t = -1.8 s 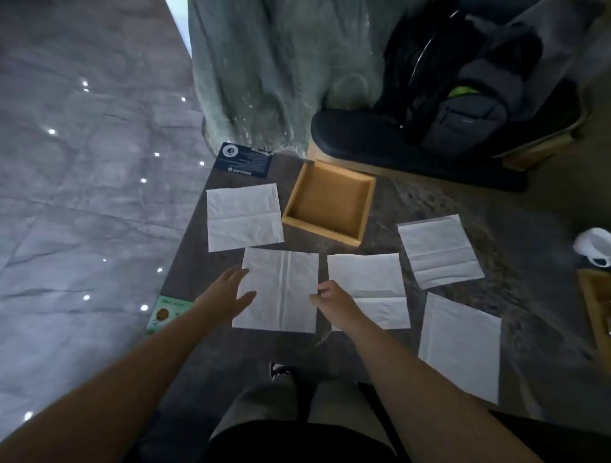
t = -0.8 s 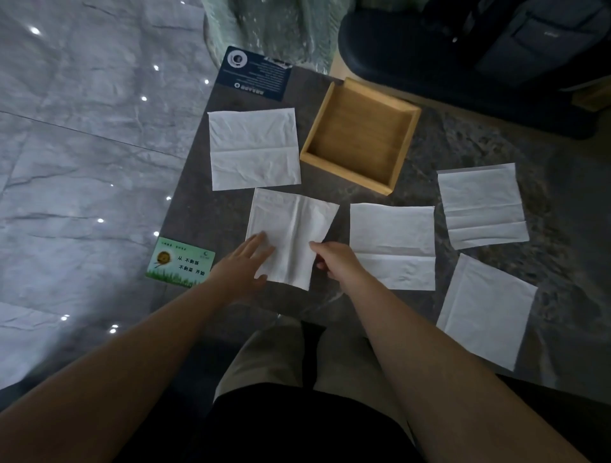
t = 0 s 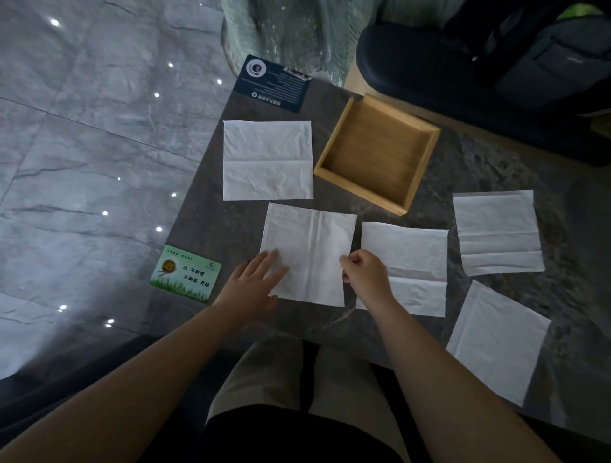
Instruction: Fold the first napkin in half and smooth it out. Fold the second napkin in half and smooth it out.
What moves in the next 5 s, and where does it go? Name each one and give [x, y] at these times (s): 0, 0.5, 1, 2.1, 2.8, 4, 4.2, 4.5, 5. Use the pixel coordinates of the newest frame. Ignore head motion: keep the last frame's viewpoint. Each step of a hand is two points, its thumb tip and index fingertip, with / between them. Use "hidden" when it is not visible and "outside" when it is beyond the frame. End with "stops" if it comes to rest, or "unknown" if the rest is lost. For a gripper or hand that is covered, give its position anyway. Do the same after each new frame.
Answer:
white paper napkin: [306, 254] [285, 248] [281, 249] [278, 249] [281, 249] [282, 260] stops
white paper napkin: [268, 160] [268, 160] [268, 160] [268, 160] [268, 160] [268, 160] [268, 160] [267, 160] [252, 159]
left hand: [278, 294]/[287, 261] [279, 290]/[285, 256] [265, 290]/[266, 255] [247, 276]/[255, 260] [258, 285]/[248, 298] [292, 261]/[298, 260] [247, 206]/[251, 200] [253, 204]/[255, 180] [274, 211]/[267, 185]
right hand: [342, 256]/[344, 264] [290, 243]/[294, 249] [267, 240]/[271, 246] [282, 233]/[283, 242] [286, 244]/[285, 249] [309, 189]/[310, 189] [312, 191]/[321, 190] [302, 192]/[308, 191] [284, 182]/[279, 186]

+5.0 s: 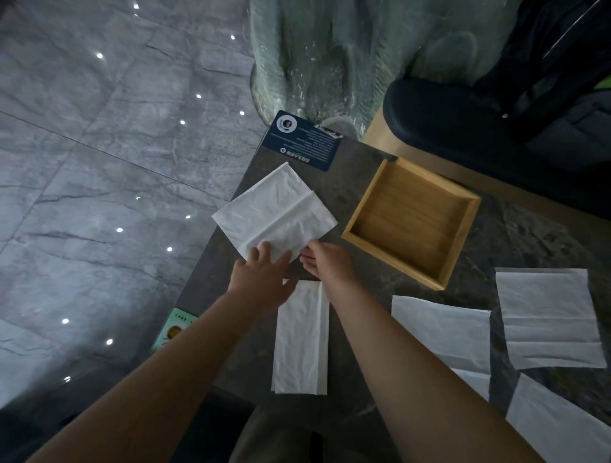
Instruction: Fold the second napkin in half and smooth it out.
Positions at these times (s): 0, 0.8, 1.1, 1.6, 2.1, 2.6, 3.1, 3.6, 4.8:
white paper napkin: [276, 218] [274, 218] [277, 224] [276, 223] [293, 232] [305, 232] [306, 230] [306, 232] [285, 231]
left hand: [296, 278]/[289, 247] [290, 272]/[293, 250] [263, 248]/[273, 229] [272, 256]/[279, 232] [272, 265]/[275, 235] [278, 248]/[280, 225] [298, 243]/[294, 216] [310, 254]/[298, 216] [279, 250]/[269, 218]
right hand: [308, 246]/[303, 251] [295, 237]/[296, 238] [303, 243]/[305, 241] [302, 236]/[299, 241] [323, 242]/[327, 242] [341, 234]/[345, 236] [329, 236]/[335, 250] [333, 248]/[347, 265] [281, 234]/[293, 247]

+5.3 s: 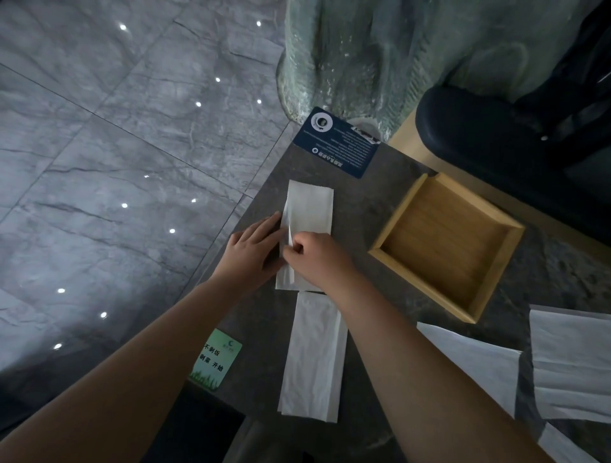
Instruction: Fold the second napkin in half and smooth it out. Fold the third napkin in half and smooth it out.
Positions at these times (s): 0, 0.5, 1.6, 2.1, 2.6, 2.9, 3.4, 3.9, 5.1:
left hand: [287, 260]/[287, 229] [284, 260]/[282, 224] [279, 262]/[277, 222] [281, 262]/[277, 222] [306, 230]/[318, 217] [319, 232]/[332, 208] [329, 233]/[326, 205] [336, 231]/[331, 197] [441, 451]/[442, 415]
right hand: [287, 245]/[301, 260] [277, 245]/[292, 264] [317, 250]/[330, 258] [316, 250]/[329, 256] [321, 245]/[324, 254] [319, 261]/[313, 277] [318, 260]/[314, 275] [322, 258]/[314, 266] [481, 361]/[490, 342]

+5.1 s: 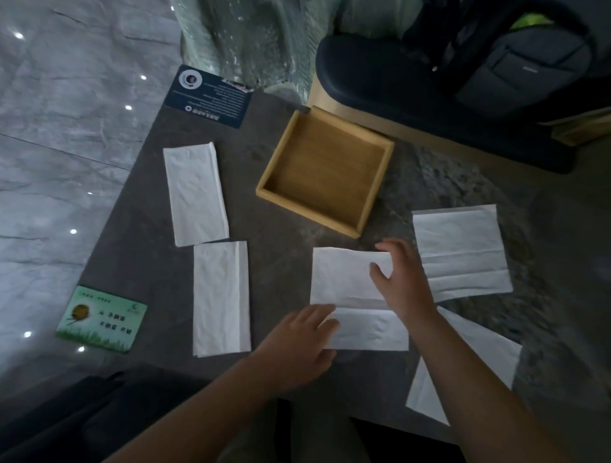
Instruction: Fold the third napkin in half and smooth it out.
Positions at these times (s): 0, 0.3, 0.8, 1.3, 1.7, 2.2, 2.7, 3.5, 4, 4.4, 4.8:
white paper napkin: [359, 299] [361, 299] [349, 302] [353, 306] [354, 307] [353, 313] [352, 315] [332, 311] stops
left hand: [335, 345]/[338, 318] [343, 362]/[351, 323] [329, 345]/[326, 309] [346, 319]/[333, 284] [345, 337]/[333, 286] [355, 339]/[347, 295] [361, 353]/[359, 299] [328, 353]/[339, 300] [327, 318]/[324, 332] [313, 335]/[311, 339] [311, 338]/[310, 341]
right hand: [370, 267]/[377, 249] [362, 272]/[369, 245] [369, 281]/[378, 282] [391, 299]/[406, 324] [399, 307]/[399, 322] [401, 312]/[401, 323] [384, 318]/[389, 323] [332, 310]/[336, 309] [320, 306]/[323, 309] [326, 283]/[326, 276] [305, 267]/[308, 250]

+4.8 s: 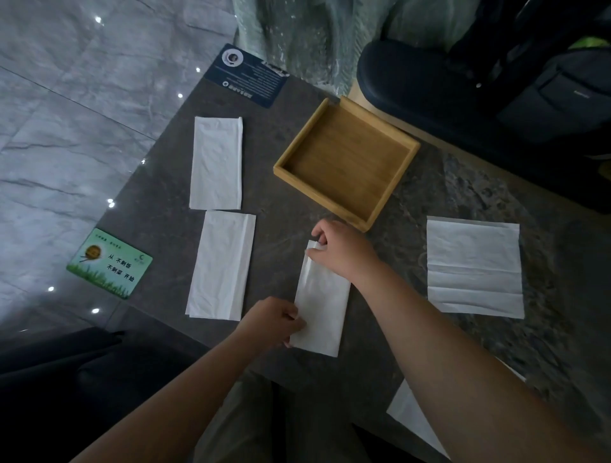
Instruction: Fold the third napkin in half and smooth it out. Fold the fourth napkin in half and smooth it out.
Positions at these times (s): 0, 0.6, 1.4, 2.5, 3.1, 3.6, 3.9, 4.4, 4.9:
white paper napkin: [322, 297] [322, 299] [318, 299] [314, 299] [311, 300] stops
left hand: [301, 321]/[299, 324] [302, 321]/[302, 323] [297, 323]/[293, 330] [331, 354]/[338, 327] [322, 382]/[326, 337] [319, 393]/[323, 345] [316, 387]/[322, 344] [400, 399]/[418, 374] [406, 424]/[433, 405]
right hand: [307, 249]/[314, 234] [315, 251]/[315, 236] [308, 246]/[307, 235] [330, 265]/[327, 276] [327, 276]/[320, 286] [352, 238]/[341, 243] [368, 252]/[358, 256] [472, 328]/[469, 333] [476, 396]/[496, 357]

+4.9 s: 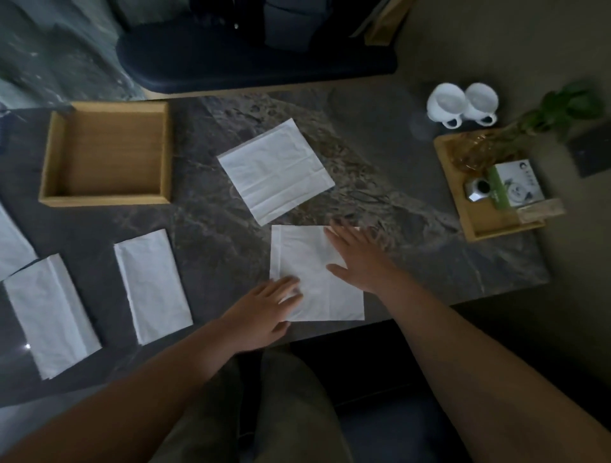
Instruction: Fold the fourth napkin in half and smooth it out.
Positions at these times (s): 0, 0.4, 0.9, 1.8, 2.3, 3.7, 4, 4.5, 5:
white paper napkin: [317, 273] [306, 275] [297, 275] [303, 267] [285, 269] [280, 272] stops
left hand: [287, 319]/[302, 291] [266, 321]/[285, 294] [266, 322]/[283, 294] [289, 298]/[298, 265] [288, 297]/[297, 265] [254, 304]/[257, 274] [253, 303]/[257, 276] [256, 280]/[266, 253] [276, 260]/[289, 234]
right hand: [329, 262]/[328, 225] [334, 265]/[340, 232] [328, 263]/[340, 258] [338, 261]/[344, 271] [303, 262]/[309, 269] [269, 271]/[278, 281] [264, 266]/[270, 278] [270, 266]/[272, 278] [287, 264]/[283, 274]

